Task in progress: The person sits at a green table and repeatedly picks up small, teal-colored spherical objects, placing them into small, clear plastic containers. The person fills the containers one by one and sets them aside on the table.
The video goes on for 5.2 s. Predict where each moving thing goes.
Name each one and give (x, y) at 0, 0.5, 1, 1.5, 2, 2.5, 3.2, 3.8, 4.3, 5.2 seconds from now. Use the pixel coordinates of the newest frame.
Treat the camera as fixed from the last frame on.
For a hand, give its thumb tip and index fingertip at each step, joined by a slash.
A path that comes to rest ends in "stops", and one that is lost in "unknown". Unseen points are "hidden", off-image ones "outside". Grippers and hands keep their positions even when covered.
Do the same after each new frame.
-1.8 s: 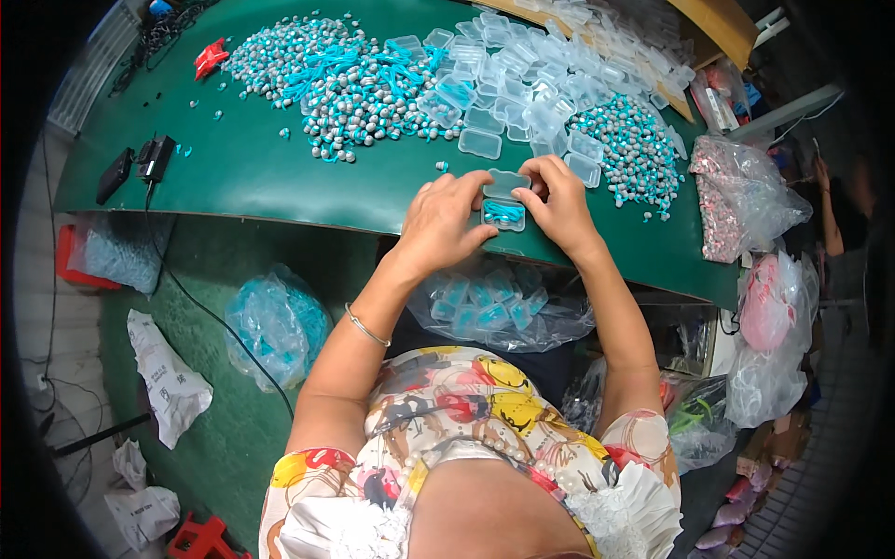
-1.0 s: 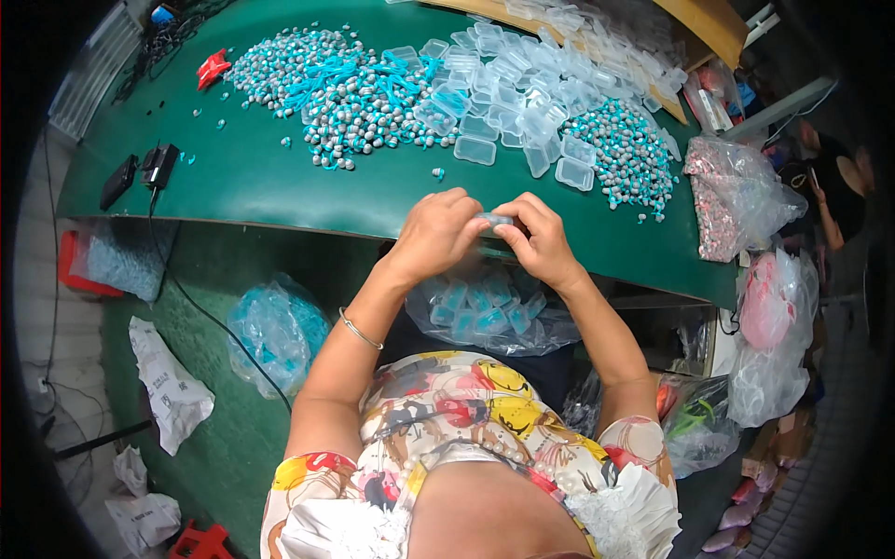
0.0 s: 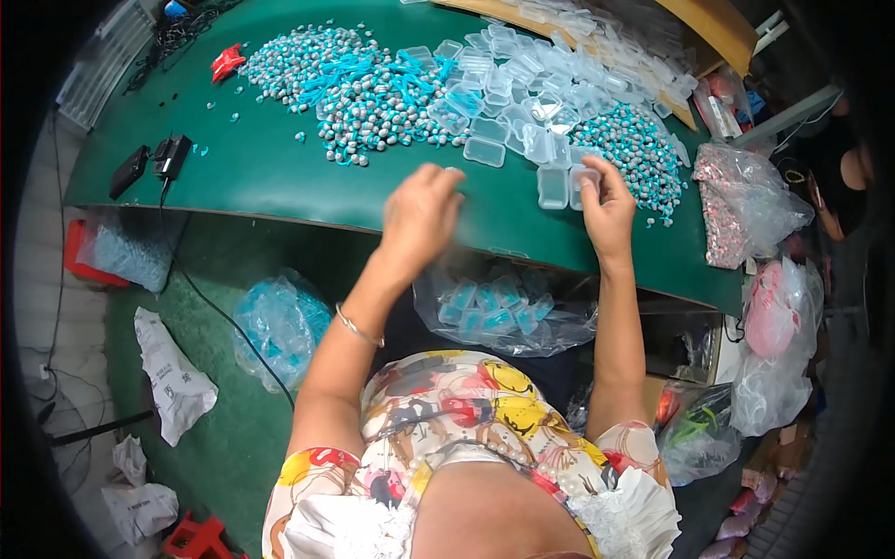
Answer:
clear plastic hinged box: (568, 189) (521, 217) (521, 217) (521, 217) (515, 207) (514, 210) (501, 211) (500, 209) (500, 208) (499, 227)
teal and grey earplug: (451, 178) (453, 184) (452, 188) (508, 223) (499, 226) (498, 228) (494, 229) (492, 227) hidden hidden
teal and grey earplug: hidden hidden (619, 202) (590, 221) (515, 228) (512, 230) (508, 229) (505, 228) hidden hidden
teal plastic clip: hidden hidden hidden hidden hidden hidden (418, 79) (510, 202) (498, 219) hidden
left hand: (458, 194)/(460, 177) (452, 186)/(445, 177) (444, 186)/(444, 177) (500, 222)/(504, 212) (493, 225)/(493, 214) (495, 242)/(503, 205) (492, 243)/(491, 205) (492, 242)/(489, 205) (493, 242)/(489, 206) (490, 230)/(483, 221)
right hand: (581, 179)/(580, 160) (604, 184)/(603, 173) (613, 208)/(620, 198) (586, 224)/(589, 212) (514, 231)/(520, 220) (515, 236)/(517, 225) (421, 88)/(423, 77) (527, 211)/(524, 196) (517, 221)/(511, 206) (501, 242)/(502, 226)

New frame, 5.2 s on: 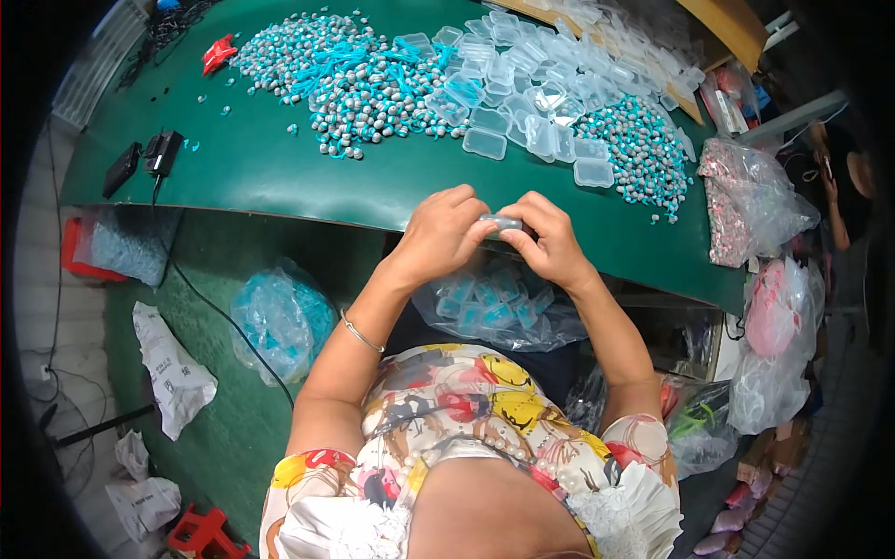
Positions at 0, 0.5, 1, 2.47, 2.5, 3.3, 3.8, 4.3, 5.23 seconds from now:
clear plastic hinged box: (501, 222) (529, 274) hidden hidden hidden hidden hidden hidden hidden
clear plastic hinged box: (487, 133) (493, 148) (491, 141) (535, 215) stops
teal and grey earplug: hidden hidden hidden (616, 186) (615, 184) (592, 197) (576, 206) stops
left hand: (491, 225)/(484, 216) (528, 287)/(519, 268) (460, 132)/(465, 118) (483, 167)/(481, 158) (483, 169)/(483, 160) (466, 175)/(475, 168) (466, 180)/(475, 172) (468, 187)/(475, 176) (464, 190)/(470, 180)
right hand: (502, 237)/(504, 221) (498, 187)/(497, 167) (485, 164)/(496, 131) (615, 191)/(621, 185) (614, 189)/(619, 183) (582, 211)/(581, 203) (574, 212)/(578, 203) stops

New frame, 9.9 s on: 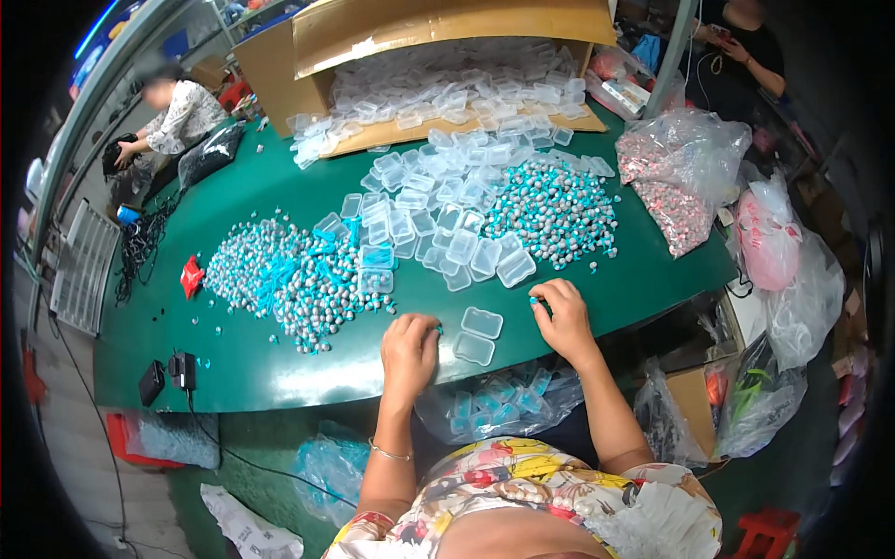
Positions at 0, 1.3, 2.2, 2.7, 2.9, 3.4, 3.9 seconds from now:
clear plastic hinged box: (478, 337) (478, 337) (478, 337) (457, 332) stops
teal and grey earplug: (441, 330) hidden (453, 336) (455, 337) (452, 341) stops
teal and grey earplug: (534, 300) (527, 300) (533, 301) (476, 306) (474, 329) (467, 341) (467, 343)
left hand: (432, 331)/(432, 325) (425, 330)/(426, 325) (448, 340)/(449, 331) (450, 341)/(449, 332) (450, 346)/(447, 338) (455, 346)/(450, 339) (466, 353)/(451, 331)
right hand: (535, 305)/(534, 295) (528, 305)/(529, 297) (534, 306)/(533, 297) (480, 312)/(476, 302) (476, 333)/(472, 323) (472, 345)/(471, 337) (473, 323)/(469, 314)

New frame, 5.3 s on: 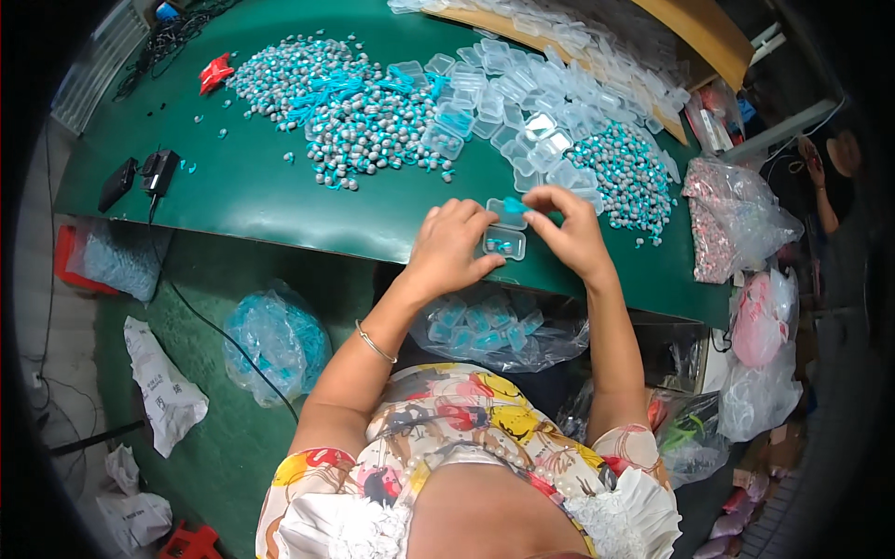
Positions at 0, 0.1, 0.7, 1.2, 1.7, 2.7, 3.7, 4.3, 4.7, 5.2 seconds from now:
clear plastic hinged box: (505, 229) (504, 229) (504, 230) (500, 229) (495, 240) (519, 268) hidden hidden hidden hidden
clear plastic hinged box: hidden hidden hidden hidden hidden (533, 181) (517, 204) (512, 215) (510, 215) (479, 196)
clear plastic hinged box: hidden hidden hidden hidden hidden (539, 182) (523, 208) (518, 216) (516, 216) (540, 202)
teal plastic clip: (515, 205) (511, 224) (503, 238) (497, 239) (489, 240) hidden hidden hidden hidden hidden
left hand: (497, 261)/(495, 219) (496, 260)/(495, 219) (496, 260)/(492, 221) (491, 264)/(489, 223) (483, 264)/(489, 211) (510, 283)/(505, 261) (511, 179)/(518, 163) (523, 175)/(531, 175) (517, 177)/(531, 179) (493, 197)/(481, 175)
right hand: (524, 215)/(524, 198) (525, 232)/(525, 218) (522, 225)/(518, 213) (509, 218)/(513, 202) (505, 244)/(511, 232) (535, 194)/(545, 171) (505, 214)/(522, 176) (503, 207)/(527, 182) (500, 206)/(532, 186) (535, 191)/(560, 192)

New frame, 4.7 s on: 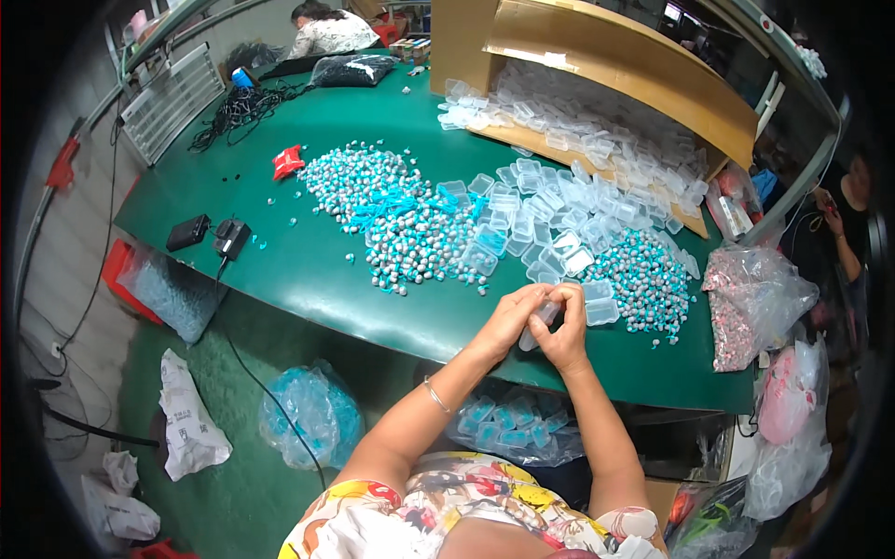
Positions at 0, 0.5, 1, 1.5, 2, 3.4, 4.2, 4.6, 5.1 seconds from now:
clear plastic hinged box: (537, 324) (510, 307) (514, 323) stops
clear plastic hinged box: (541, 326) (562, 314) (558, 323) (563, 322) (567, 327) (567, 327) (567, 327) (567, 327) hidden
clear plastic hinged box: (484, 250) (484, 250) (484, 250) (484, 250) (484, 250) (484, 250) (485, 246) (520, 233) hidden
teal and grey earplug: (482, 291) (482, 291) (482, 291) (485, 300) (487, 309) (511, 338) stops
left hand: (541, 291)/(555, 292) (520, 309)/(511, 289) (520, 352)/(519, 333) (482, 293)/(480, 285) (478, 309)/(478, 303) (503, 337)/(505, 329) (513, 348)/(510, 319) stops
right hand: (526, 317)/(554, 299) (557, 303)/(579, 303) (541, 339)/(555, 331) (545, 341)/(557, 335) (616, 289)/(618, 284) (522, 341)/(526, 336) (488, 262)/(491, 220) (535, 241)/(532, 220) (497, 246)/(492, 236)

